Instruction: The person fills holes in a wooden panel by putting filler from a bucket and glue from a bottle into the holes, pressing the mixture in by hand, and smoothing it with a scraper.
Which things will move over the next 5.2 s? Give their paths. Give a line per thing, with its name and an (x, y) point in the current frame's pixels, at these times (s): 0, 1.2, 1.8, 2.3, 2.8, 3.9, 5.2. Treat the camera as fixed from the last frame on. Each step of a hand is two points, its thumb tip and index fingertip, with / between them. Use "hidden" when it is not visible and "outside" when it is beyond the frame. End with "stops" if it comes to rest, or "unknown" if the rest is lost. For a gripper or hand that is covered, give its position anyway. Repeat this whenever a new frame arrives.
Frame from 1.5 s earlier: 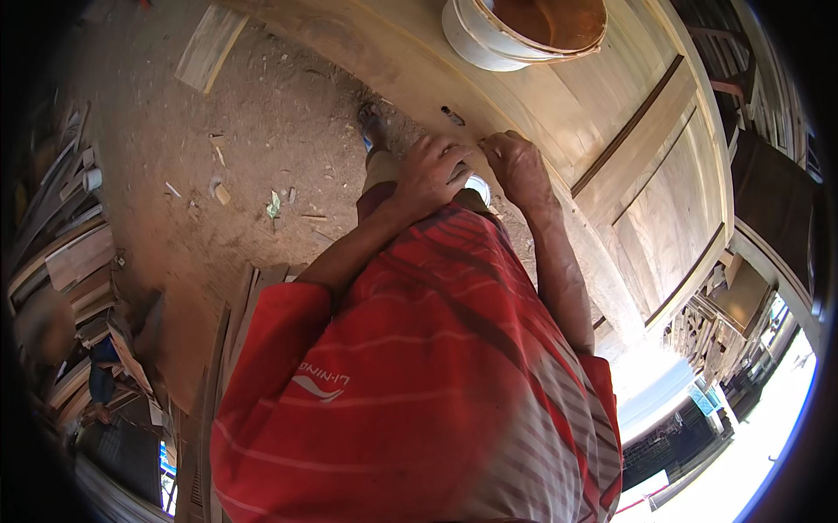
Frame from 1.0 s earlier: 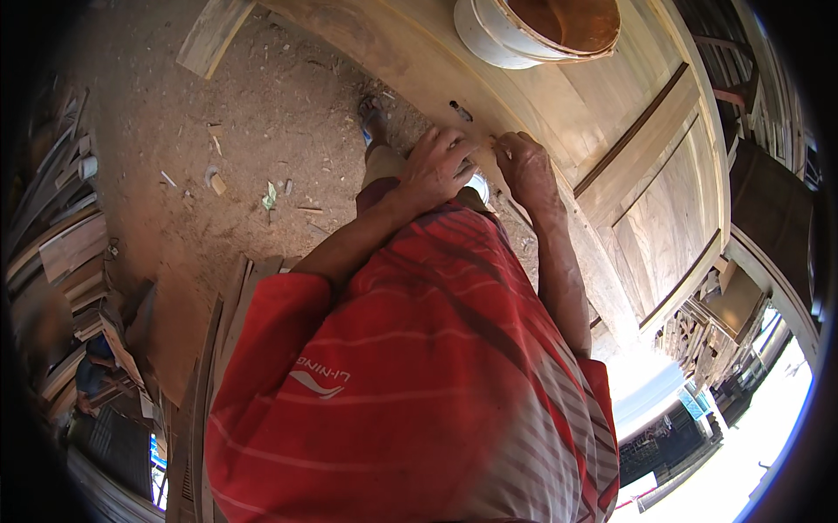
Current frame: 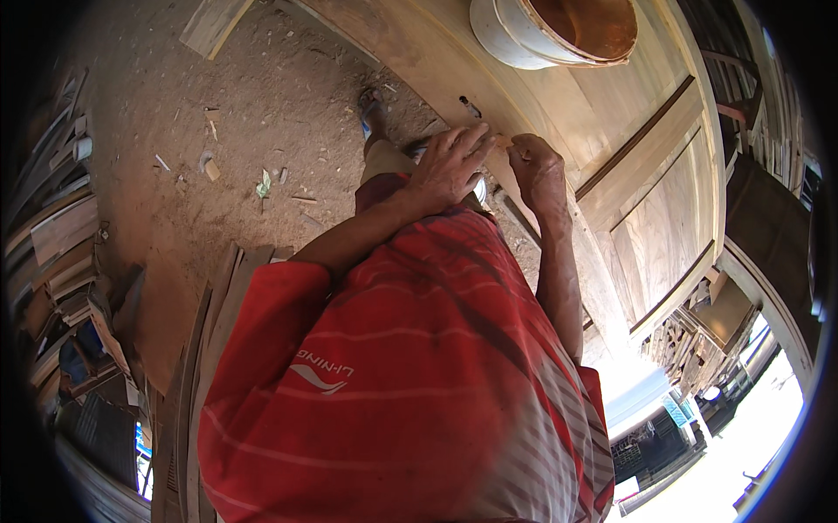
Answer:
left hand: (479, 178)/(492, 141) (480, 180)/(499, 136) (473, 181)/(488, 135) (456, 155)/(462, 106) (463, 154)/(466, 108) (465, 162)/(470, 111) (464, 165)/(469, 115)
right hand: (511, 149)/(515, 142) (523, 165)/(527, 156) (526, 170)/(531, 164) (487, 124)/(489, 116) (476, 113)/(479, 106) (498, 139)/(499, 108) (483, 146)/(490, 113)

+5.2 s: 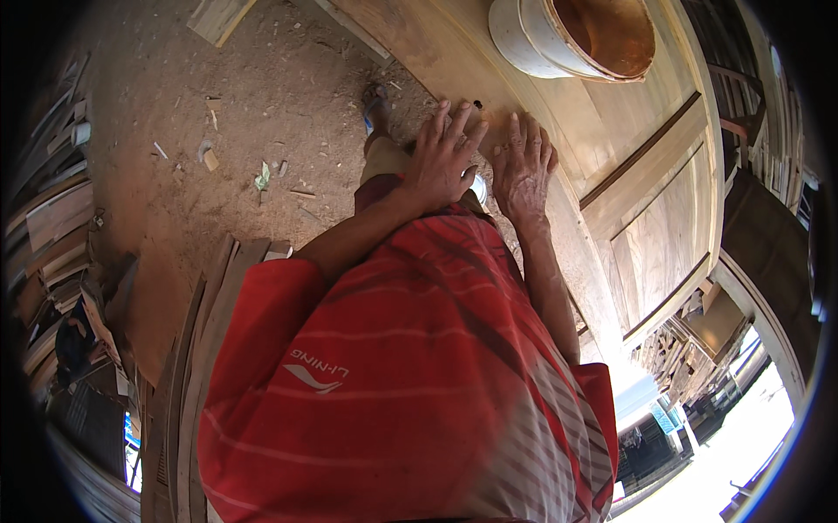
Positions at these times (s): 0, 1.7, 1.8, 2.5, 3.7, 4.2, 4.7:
left hand: (473, 168)/(481, 119) (480, 176)/(499, 143) (480, 175)/(499, 143) (481, 173)/(503, 138) (429, 108)/(456, 60) (428, 99)/(455, 51) (440, 71)/(454, 36)
right hand: (493, 151)/(502, 118) (493, 175)/(508, 147) (494, 174)/(508, 147) (500, 168)/(514, 141) (468, 166)/(515, 150) (459, 150)/(512, 148) (488, 244)/(488, 245)

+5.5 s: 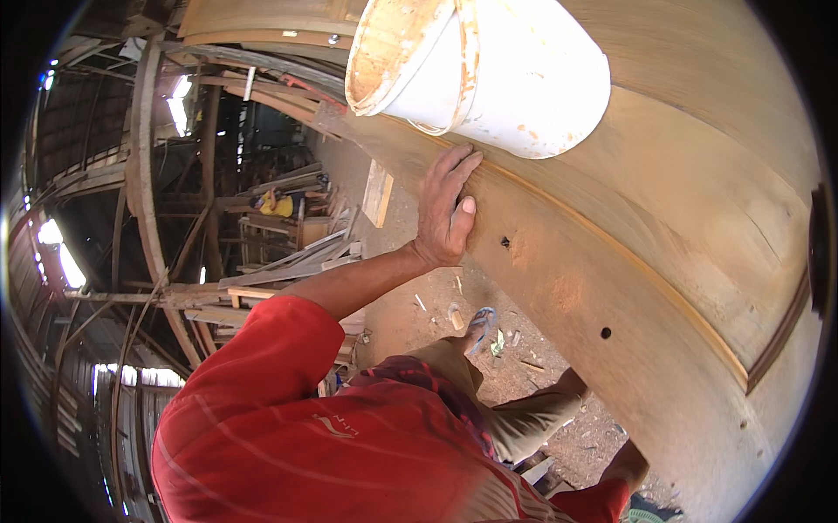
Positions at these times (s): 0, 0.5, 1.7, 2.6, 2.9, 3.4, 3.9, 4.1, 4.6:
metal scraper with wooden handle: hidden hidden (619, 441) (575, 414) (587, 375) (589, 346) (595, 341) (588, 336) (601, 347)
left hand: (475, 200)/(475, 155) (478, 202)/(478, 158) (516, 202)/(504, 152) (518, 211)/(506, 156) (511, 217)/(500, 160) (510, 279)/(524, 248) (567, 301)/(605, 270) (559, 301)/(599, 274) (557, 314)/(599, 287)
right hand: (658, 374)/(665, 374) (668, 362)/(674, 361) (586, 442)/(612, 442) (543, 423)/(582, 414) (550, 403)/(578, 379) (546, 381)/(574, 356) (546, 360)/(586, 346) (535, 350)/(572, 336) (542, 359)/(580, 344)

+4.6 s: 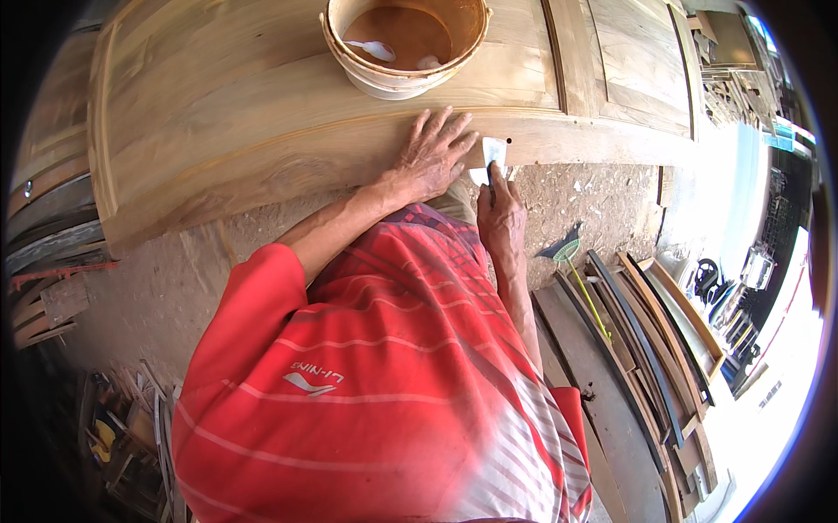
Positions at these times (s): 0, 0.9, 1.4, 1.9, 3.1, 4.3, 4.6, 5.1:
metal scraper with wooden handle: (494, 161) (486, 156) (460, 171) (469, 155) (449, 165) (449, 164) (454, 161) (465, 144)
left hand: (461, 170)/(476, 136) (431, 168)/(439, 125) (434, 160)/(447, 129) (427, 176)/(438, 147) (422, 169)/(429, 133) (411, 161)/(426, 130) stops
right hand: (481, 190)/(489, 166) (474, 185)/(485, 161) (464, 202)/(463, 177) (470, 185)/(475, 160) (447, 197)/(451, 168) (447, 195)/(451, 168) (449, 196)/(451, 169) (470, 173)/(473, 147)

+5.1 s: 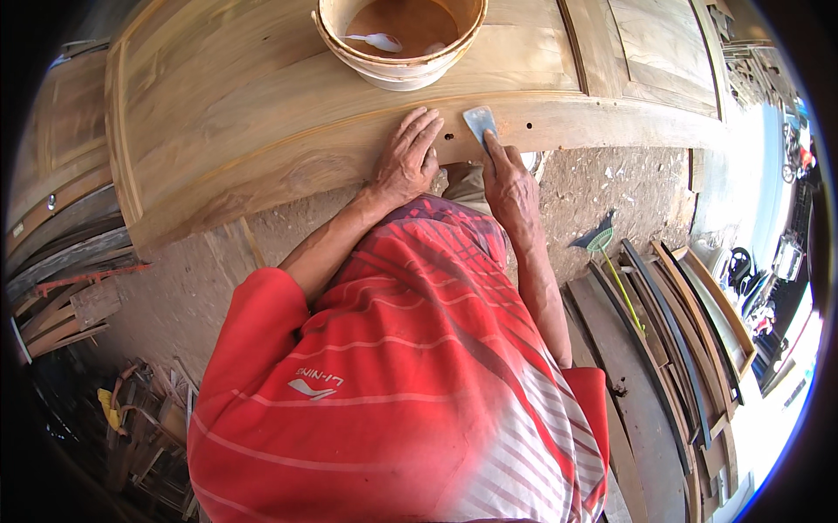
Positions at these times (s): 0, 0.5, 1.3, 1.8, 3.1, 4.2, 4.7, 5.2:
metal scraper with wooden handle: (484, 131) (502, 144) (515, 135) (507, 144) (582, 149) (580, 116) (585, 130) (585, 130)
small white glue bottle with nozzle: (381, 42) (381, 42) (381, 42) (381, 42) (378, 46) (398, 2) (491, 189) (544, 157)
right hand: (491, 161)/(492, 134) (507, 172)/(508, 147) (511, 168)/(519, 139) (504, 174)/(509, 147) (575, 171)/(593, 153) (580, 139)/(588, 121) (486, 208)/(474, 165) (548, 177)/(545, 149)

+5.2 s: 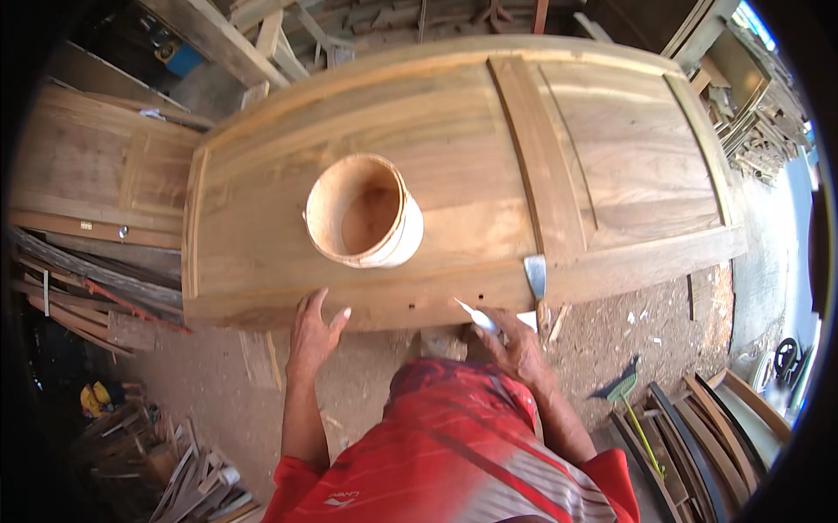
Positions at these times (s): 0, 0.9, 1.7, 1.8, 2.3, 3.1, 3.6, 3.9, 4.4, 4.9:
small white glue bottle with nozzle: (482, 320) (543, 363) (510, 355) (514, 363) (519, 372) (540, 369) (536, 377) (534, 378) (553, 365) (548, 345)
left hand: (345, 313)/(323, 287) (319, 276)/(296, 271) (422, 360)/(411, 328) (444, 374)/(448, 350) (457, 375)/(465, 369) (480, 381)/(480, 363) (480, 378)/(484, 376) (480, 377)/(484, 375) (443, 353)/(438, 350) (350, 304)/(328, 289)
right hand: (481, 338)/(483, 314) (538, 378)/(530, 365) (501, 374)/(495, 361) (506, 384)/(500, 367) (512, 391)/(508, 376) (539, 388)/(532, 373) (534, 396)/(528, 379) (533, 398)/(527, 382) (553, 384)/(548, 368) (562, 357)/(543, 337)

